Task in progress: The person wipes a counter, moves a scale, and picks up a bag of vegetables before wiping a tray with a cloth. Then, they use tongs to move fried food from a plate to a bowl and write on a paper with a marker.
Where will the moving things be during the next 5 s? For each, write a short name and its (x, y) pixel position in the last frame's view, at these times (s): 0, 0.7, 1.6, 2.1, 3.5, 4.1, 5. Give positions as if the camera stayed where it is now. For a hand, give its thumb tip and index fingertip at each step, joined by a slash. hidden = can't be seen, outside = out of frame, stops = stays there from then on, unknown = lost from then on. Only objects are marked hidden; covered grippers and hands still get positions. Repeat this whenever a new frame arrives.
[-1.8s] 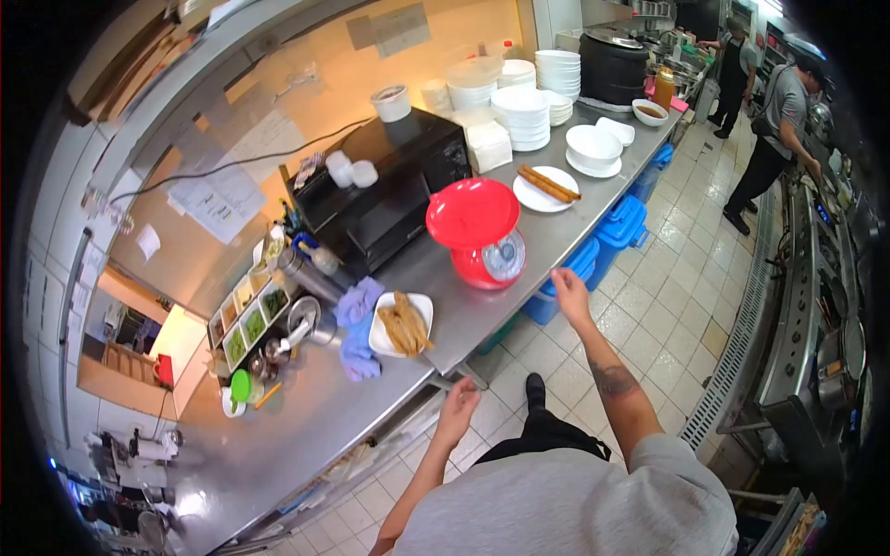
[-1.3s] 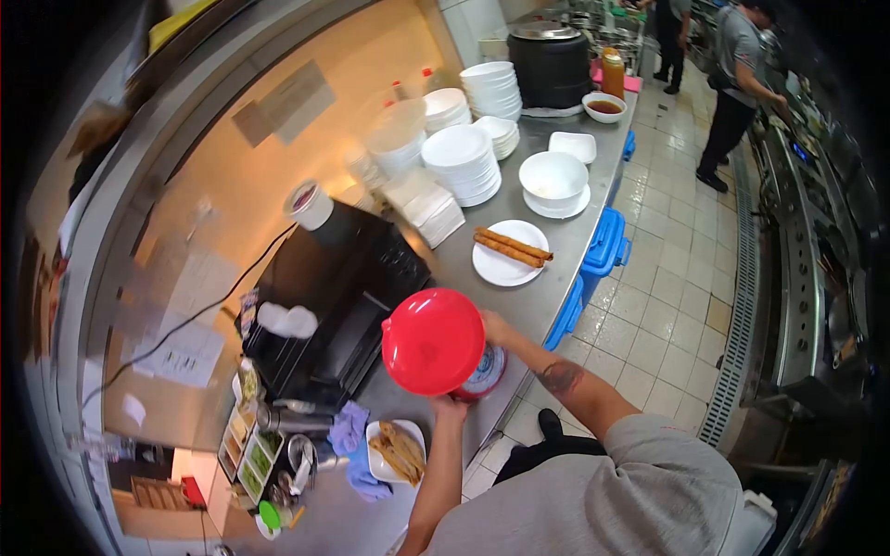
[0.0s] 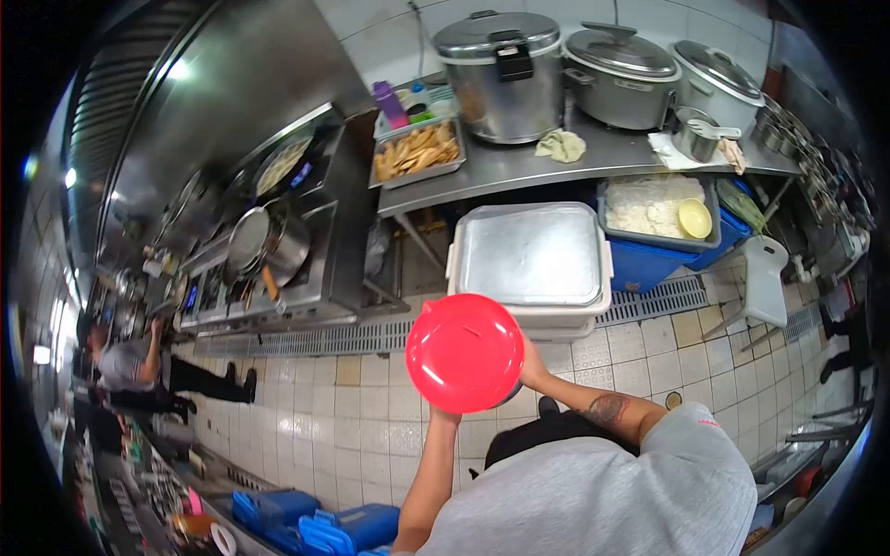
red kitchen scale: (464, 353) (514, 217) hidden hidden hidden hidden hidden
left hand: (443, 369)/(448, 354) (500, 219)/(509, 220) (601, 322)/(597, 315) (639, 466)/(644, 454) (578, 548)/(581, 541) outside outside
right hand: (500, 348)/(501, 324) (541, 234)/(546, 226) (512, 489)/(509, 491) outside outside outside outside

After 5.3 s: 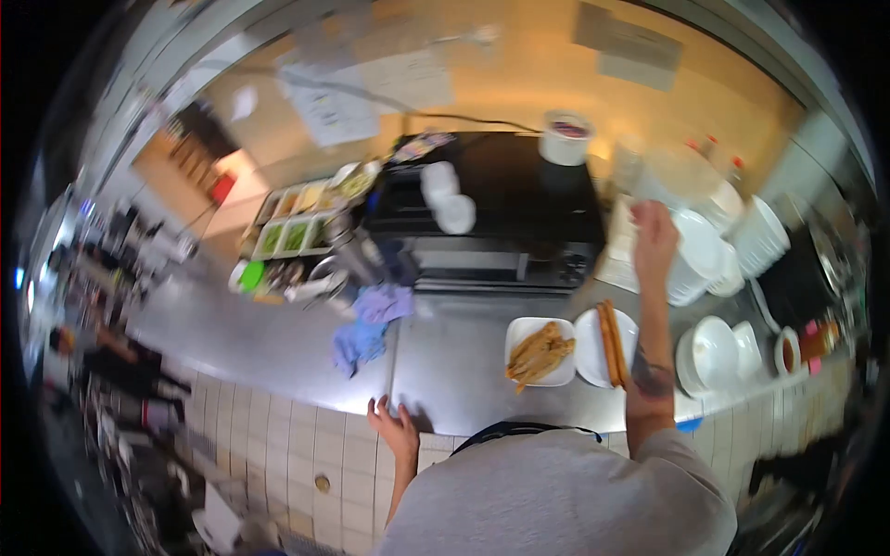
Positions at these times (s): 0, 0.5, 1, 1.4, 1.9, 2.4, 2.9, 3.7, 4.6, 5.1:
long fried spring roll: (617, 343) (617, 343) (617, 343) (617, 343) (617, 343) (617, 343) (617, 343) (615, 340) (548, 344) (550, 355)
metal tongs: hidden hidden (316, 280) (315, 292) (562, 341) (599, 368) (560, 367) (625, 349) (566, 359) (615, 359)
left hand: (400, 408)/(385, 398) (336, 325)/(323, 316) (303, 282)/(297, 284) (312, 316)/(314, 321) (512, 384)/(520, 387) (505, 336)/(506, 336) (510, 350)/(513, 342) (512, 359)/(510, 349) (518, 362)/(514, 350) (516, 366)/(515, 352)
right hand: (647, 205)/(637, 206) (677, 325)/(657, 334) (519, 410)/(506, 415) (437, 387)/(432, 388) (549, 368)/(548, 361) (607, 383)/(610, 395) (561, 384)/(564, 386) (626, 362)/(632, 365) (567, 373)/(572, 379) (611, 369)/(616, 378)

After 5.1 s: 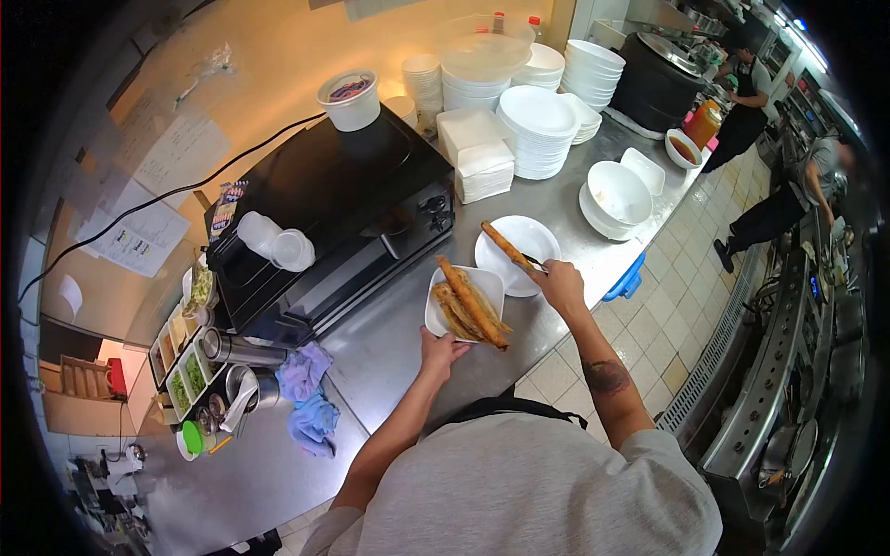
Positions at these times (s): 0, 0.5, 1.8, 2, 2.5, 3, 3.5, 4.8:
round white plate: (517, 256) (517, 256) (517, 256) (517, 256) (522, 251) (554, 249) (547, 251) (479, 294)
long fried spring roll: (510, 249) (491, 288) (488, 295) stops
metal tongs: (534, 263) (509, 298) (517, 298) (561, 258) (566, 230) (605, 240) (598, 240) (574, 256)
left hand: (453, 335)/(442, 324) (453, 336)/(445, 321) (444, 327)/(440, 308) (446, 332)/(437, 317) (396, 350)/(379, 342) (396, 346)/(380, 340) (395, 350)/(379, 345) (453, 328)/(453, 316)
right hand: (537, 273)/(548, 277) (519, 308)/(525, 310) (531, 306)/(535, 304) (567, 276)/(574, 283) (561, 255)/(567, 253) (587, 258)/(595, 260) (581, 260)/(591, 266) (535, 295)/(556, 299)

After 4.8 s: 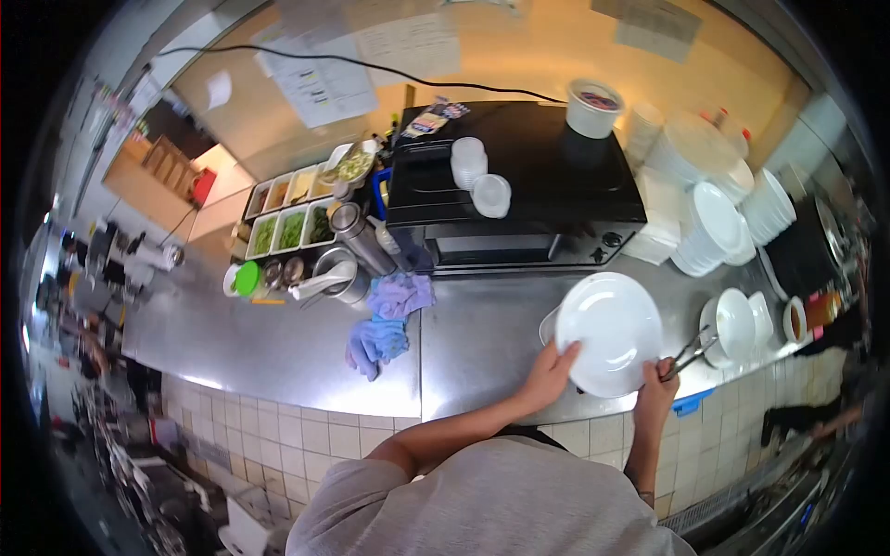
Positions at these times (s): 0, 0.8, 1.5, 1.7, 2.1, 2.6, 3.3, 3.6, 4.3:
round white plate: (609, 334) (321, 426) (294, 380) (312, 362) (368, 369) (359, 320) (531, 324) (734, 256) (723, 220)
metal tongs: (691, 352) (318, 291) (322, 293) (322, 293) (322, 293) hidden hidden hidden hidden
purple cloth: (400, 295) (400, 295) (397, 298) (386, 309) (421, 336) (374, 365) (427, 352) (449, 347) (449, 347)
left hand: (575, 346)/(576, 337) (297, 463)/(305, 453) (258, 398)/(273, 395) (276, 368)/(290, 367) (336, 360)/(345, 358) (319, 328)/(328, 339) (447, 345)/(466, 312) (640, 330)/(627, 299) (686, 310)/(679, 290)
right hand: (646, 363)/(660, 376) (344, 285)/(340, 276) (383, 306)/(381, 294) (364, 324)/(362, 309) (369, 314)/(369, 304) (362, 377)/(355, 370) (598, 338)/(599, 321) (756, 284)/(754, 284) (764, 231)/(759, 250)

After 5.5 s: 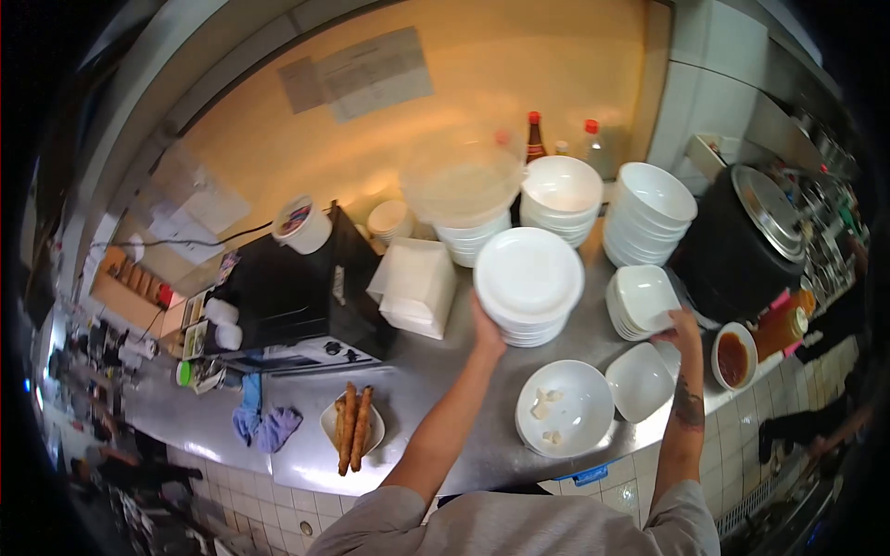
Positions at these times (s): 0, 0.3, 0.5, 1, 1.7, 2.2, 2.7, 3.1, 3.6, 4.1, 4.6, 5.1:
square white bowl of fried food: (352, 427) (352, 427) (352, 427) (352, 427) (350, 426) (371, 414) (422, 349) (415, 313) (406, 310) stops
round white plate: (528, 274) (560, 267) stops
stack of round white plates: (528, 293) (560, 283) stops
stack of white napkins: (416, 286) (416, 286) (416, 286) (408, 290) (473, 300) (476, 295) stops
white paper napkin: hidden hidden hidden hidden hidden hidden (470, 317) (479, 298) (478, 295) (402, 398) (346, 428) (355, 414)
left hand: (474, 289)/(496, 277) (510, 286)/(521, 277) (528, 284)/(508, 290) (358, 437)/(365, 426) (332, 434)/(335, 430) (355, 427)/(355, 418) (405, 370)/(403, 363) (395, 331)/(404, 326) (402, 345)/(406, 347) (389, 410)/(392, 389) (313, 404)/(326, 408) (334, 430)/(327, 428)
right hand: (670, 311)/(669, 303) (677, 303)/(671, 301) (671, 296)/(685, 288) (423, 293)/(411, 260) (502, 303)/(477, 272) (499, 293)/(480, 264) (501, 326)/(495, 304) (481, 317)/(482, 302) (485, 311)/(487, 309) (424, 411)/(417, 413) (377, 444)/(371, 439) (379, 412)/(382, 400)

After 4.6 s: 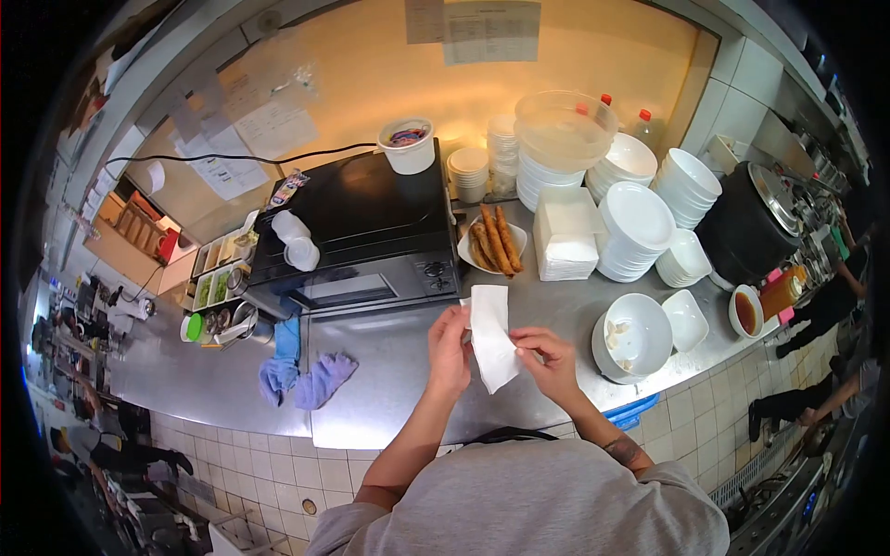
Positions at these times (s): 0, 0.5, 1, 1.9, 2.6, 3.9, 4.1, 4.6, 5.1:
white paper napkin: (492, 335) (502, 319) (544, 310) (511, 355) (482, 355) (453, 365) (441, 382) (364, 241) (372, 215)
white paper napkin: hidden hidden hidden hidden (570, 295) (512, 388) (500, 405) hidden hidden
left hand: (460, 308)/(472, 313) (484, 336)/(479, 333) (480, 378)/(464, 363) (494, 314)/(497, 315) (458, 339)/(457, 341) (428, 371)/(436, 370) (407, 378)/(420, 381) (258, 391)/(272, 391) (217, 258)/(217, 255)
right hand: (521, 351)/(515, 347) (526, 316)/(516, 309) (582, 270)/(572, 261) (539, 372)/(531, 354) (591, 267)/(591, 263) (534, 298)/(535, 277) (454, 344)/(443, 327) (379, 196)/(378, 194) (380, 178)/(378, 165)

